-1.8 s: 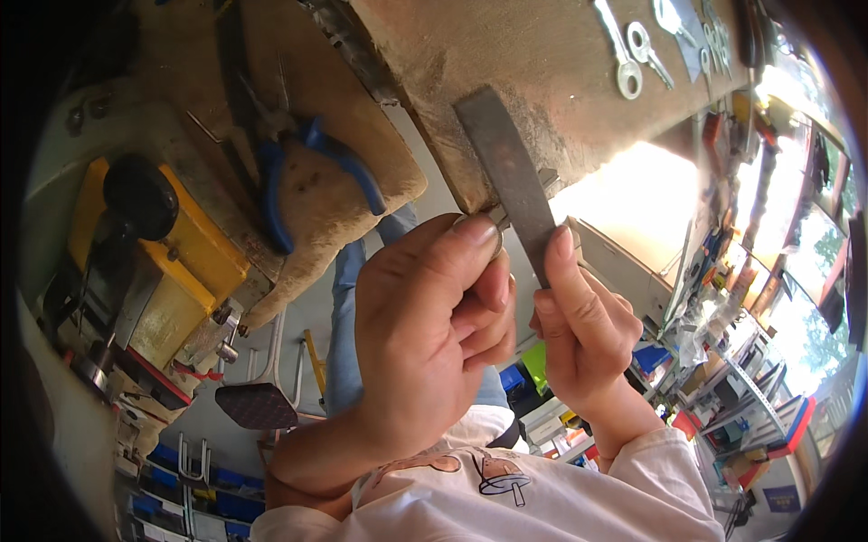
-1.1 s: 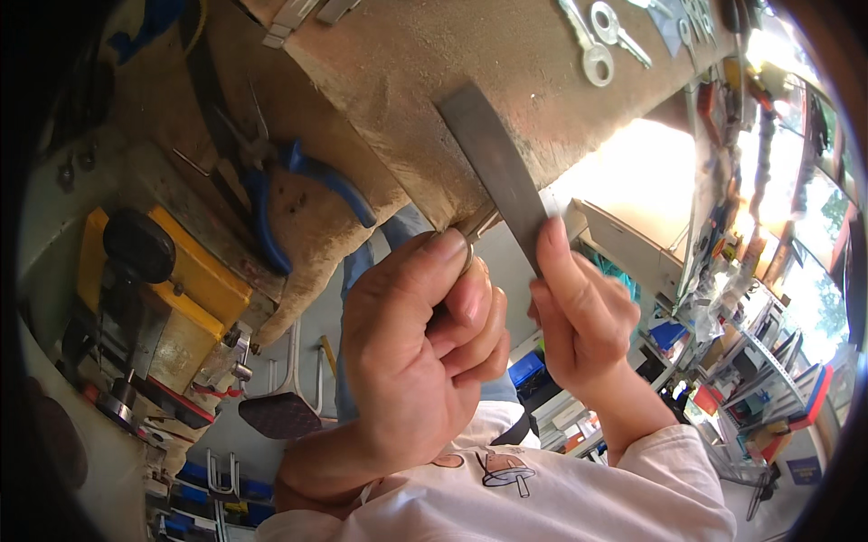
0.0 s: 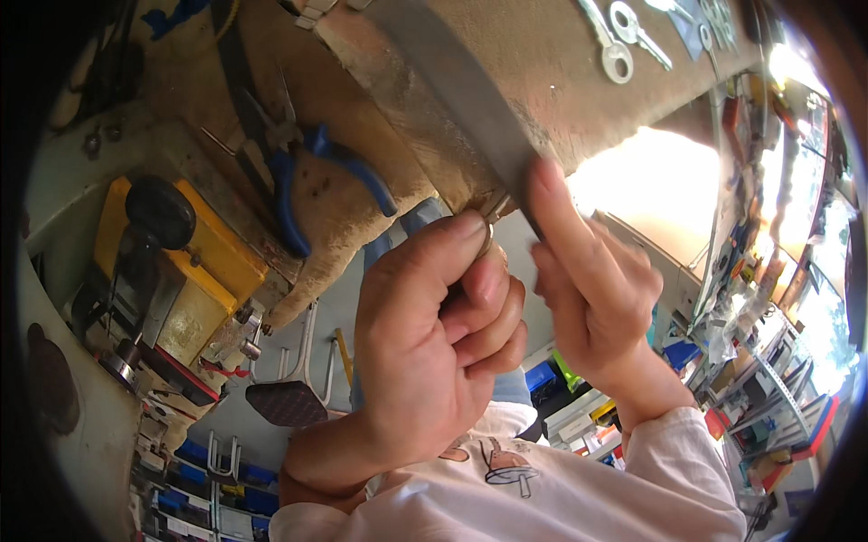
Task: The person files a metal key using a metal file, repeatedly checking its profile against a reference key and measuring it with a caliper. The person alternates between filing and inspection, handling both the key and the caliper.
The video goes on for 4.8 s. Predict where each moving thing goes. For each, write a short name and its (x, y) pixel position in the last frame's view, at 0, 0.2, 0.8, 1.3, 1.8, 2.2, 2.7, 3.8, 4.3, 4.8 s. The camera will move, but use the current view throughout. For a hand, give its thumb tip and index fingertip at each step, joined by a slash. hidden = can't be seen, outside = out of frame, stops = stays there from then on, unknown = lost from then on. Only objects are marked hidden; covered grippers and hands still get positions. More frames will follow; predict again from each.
flat metal file with black handle: (505, 146) (510, 113) (631, 276) (613, 321) (603, 259) (643, 202) (528, 189) (454, 116) (526, 194) (508, 185)
single cut metal key: (494, 214) (494, 210) (574, 367) (564, 397) (542, 373) (519, 315) (476, 193) (519, 171) (494, 198) hidden
left hand: (447, 201)/(462, 295) (443, 207)/(459, 303) (539, 419)/(554, 427) (544, 458)/(540, 451) (514, 418)/(537, 442) (509, 348)/(497, 307) (450, 208)/(443, 195) (449, 218)/(427, 236) (452, 213)/(435, 224) (440, 232)/(427, 249)
right hand: (553, 249)/(537, 171) (565, 233)/(546, 154) (629, 339)/(651, 151) (629, 378)/(658, 150) (593, 365)/(602, 137) (550, 315)/(637, 132) (536, 272)/(554, 196) (520, 243)/(494, 149) (549, 270)/(540, 189) (538, 262)/(521, 182)

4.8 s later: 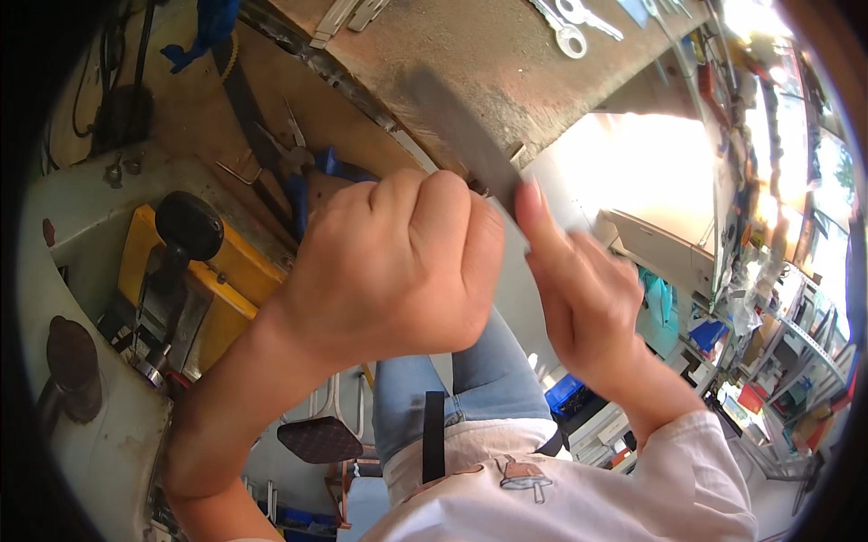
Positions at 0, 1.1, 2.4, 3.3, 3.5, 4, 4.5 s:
flat metal file with black handle: (499, 176) (586, 190) (667, 247) outside outside stops
single cut metal key: hidden (473, 166) (459, 231) hidden hidden hidden (321, 99)
left hand: (443, 224)/(433, 238) (448, 205)/(425, 234) (413, 293)/(505, 339) unknown
right hand: (540, 244)/(506, 167) (593, 256)/(587, 190) (638, 244)/(635, 156) outside outside (706, 89)/(673, 68) (695, 162)/(690, 114)

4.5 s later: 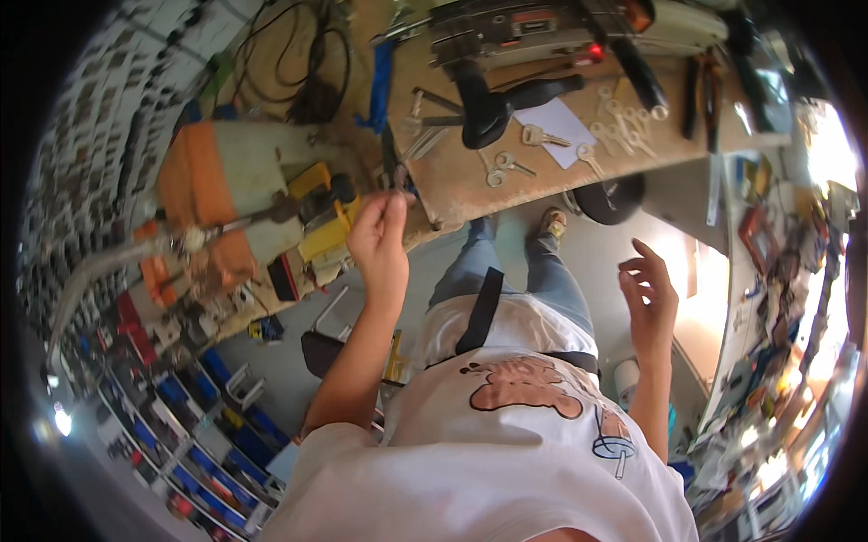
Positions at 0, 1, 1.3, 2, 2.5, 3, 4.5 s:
single cut metal key: (399, 183) (303, 239) (322, 253) (656, 407) (670, 432) (674, 425) (667, 440)
key bunch with blue ribbon: (385, 54) (390, 150) (532, 249) (638, 404) (651, 420) (651, 406) (655, 411)
left hand: (392, 199)/(399, 192) (277, 250)/(306, 251) (328, 279)/(355, 267) (644, 420)/(646, 414) (659, 446)/(663, 437) (663, 439)/(666, 431) (672, 430)/(646, 450)
right hand: (620, 276)/(633, 240) (366, 151)/(338, 155) (483, 290)/(465, 248) (638, 430)/(665, 422) (648, 452)/(681, 432) (677, 445)/(678, 427) (678, 449)/(683, 424)

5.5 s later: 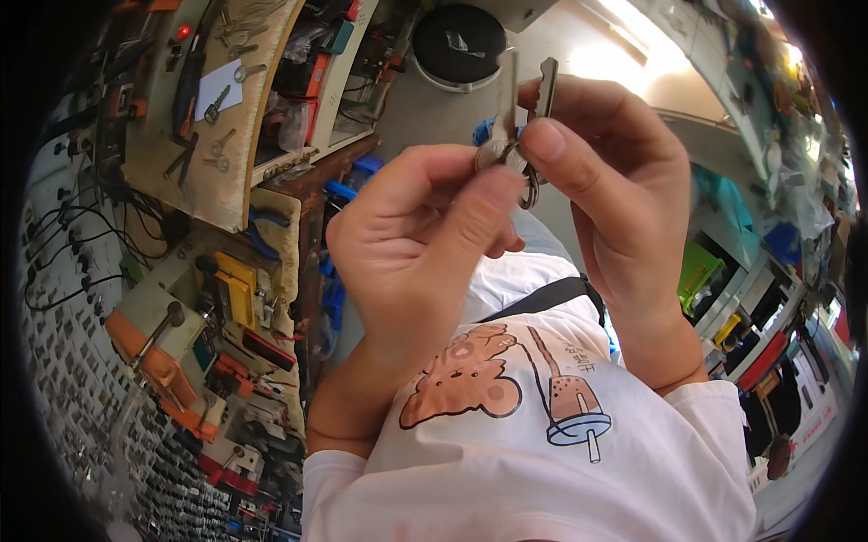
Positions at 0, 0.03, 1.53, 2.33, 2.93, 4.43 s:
single cut metal key: (506, 115) (491, 118) (206, 137) outside (234, 67) (505, 102)
key bunch with blue ribbon: (534, 135) (525, 125) (231, 142) outside (271, 111) (513, 149)
steel vernier caliper: hidden hidden outside outside (686, 119) (557, 149)
left hand: (491, 173)/(499, 166) (485, 172)/(493, 165) (200, 150)/(216, 148) outside (232, 100)/(281, 79) (487, 120)/(513, 160)
right hand: (538, 144)/(513, 89) (525, 142)/(502, 89) outside outside (639, 97)/(577, 53) (569, 179)/(555, 174)

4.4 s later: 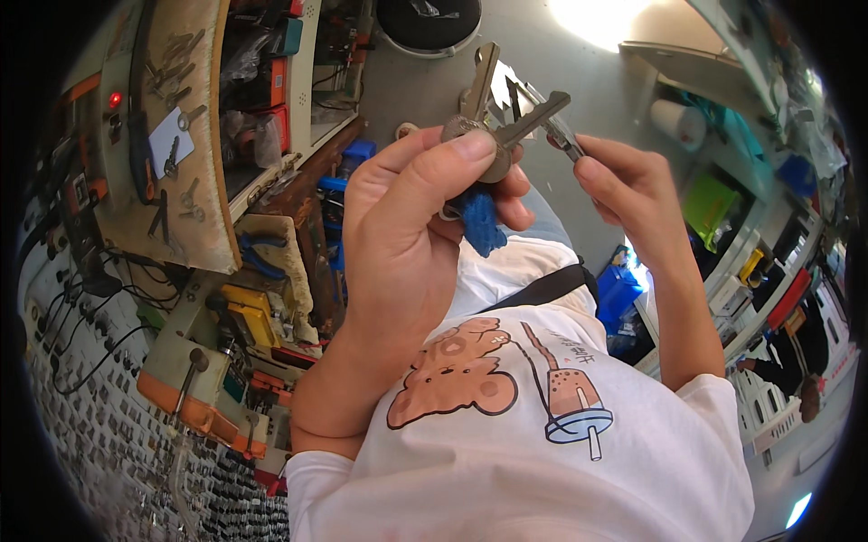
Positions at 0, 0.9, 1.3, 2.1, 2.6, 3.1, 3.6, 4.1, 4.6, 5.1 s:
single cut metal key: (475, 98) (447, 178) (412, 252) (426, 343) (466, 219) (489, 234) (500, 229) (477, 253) (453, 344) (454, 341)
key bunch with blue ribbon: (496, 160) (481, 206) (465, 258) (476, 341) (492, 261) (498, 282) (501, 281) (512, 270) (498, 344) (498, 342)
steel vernier caliper: (553, 125) (547, 129) (549, 133) (560, 184) (558, 106) (540, 132) (542, 143) (543, 142) (549, 195) (551, 197)
left hand: (455, 129)/(499, 172) (459, 233)/(477, 201) (443, 284)/(451, 235) (452, 313)/(473, 300) (462, 274)/(496, 257) (461, 285)/(495, 280) (469, 283)/(501, 281) (468, 291)/(478, 268) (471, 326)/(477, 309) (477, 329)/(481, 306)
right hand: (573, 163)/(556, 152) (571, 190)/(571, 154) (583, 202)/(592, 140) (617, 256)/(642, 149) (600, 166)/(585, 130) (587, 184)/(572, 151) (591, 196)/(575, 159) (588, 205)/(584, 155) (635, 240)/(651, 165) (639, 242)/(655, 166)

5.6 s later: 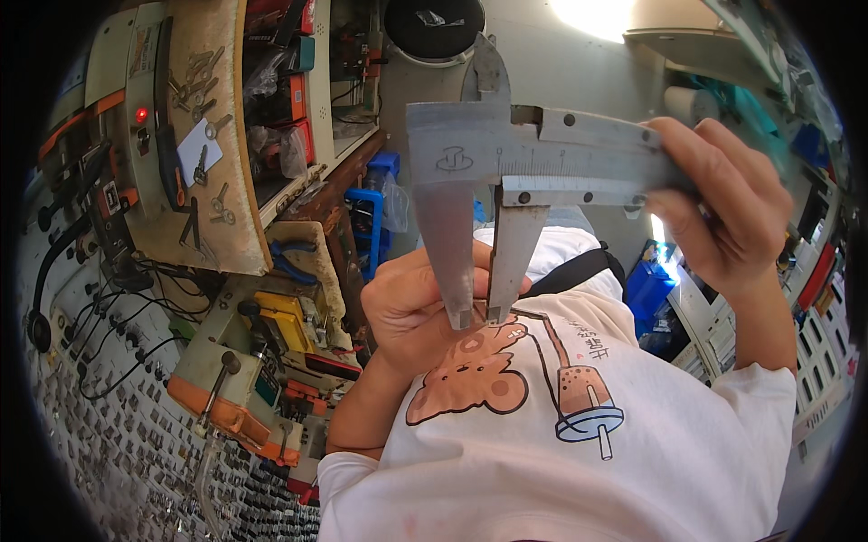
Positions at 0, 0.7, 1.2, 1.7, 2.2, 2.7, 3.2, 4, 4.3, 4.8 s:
single cut metal key: (480, 313) (473, 224) (480, 228) (471, 269) (471, 321) (469, 318) (451, 220) (425, 219) (421, 218) (408, 231)
key bunch with blue ribbon: (523, 313) (488, 257) (495, 252) (512, 273) (499, 265) (484, 256) (469, 247) (453, 245) (451, 245) (456, 239)
steel vernier caliper: (562, 159) (566, 69) (553, 105) (561, 114) (560, 153) (558, 140) (539, 80) (541, 84) (537, 96) (534, 110)
left hand: (497, 297)/(503, 279) (458, 273)/(489, 251) (462, 270)/(486, 245) (455, 291)/(473, 268) (447, 301)/(474, 281) (424, 294)/(470, 282) (442, 272)/(475, 256) (426, 264)/(459, 240) (420, 264)/(459, 236) (414, 259)/(446, 238)
right hand: (644, 198)/(647, 122) (625, 138)/(608, 93) (613, 161)/(598, 121) (629, 173)/(621, 118) (639, 207)/(651, 120) (636, 201)/(648, 110) (613, 135)/(598, 94) (607, 138)/(594, 102) (598, 152)/(584, 120) (600, 165)/(590, 124)

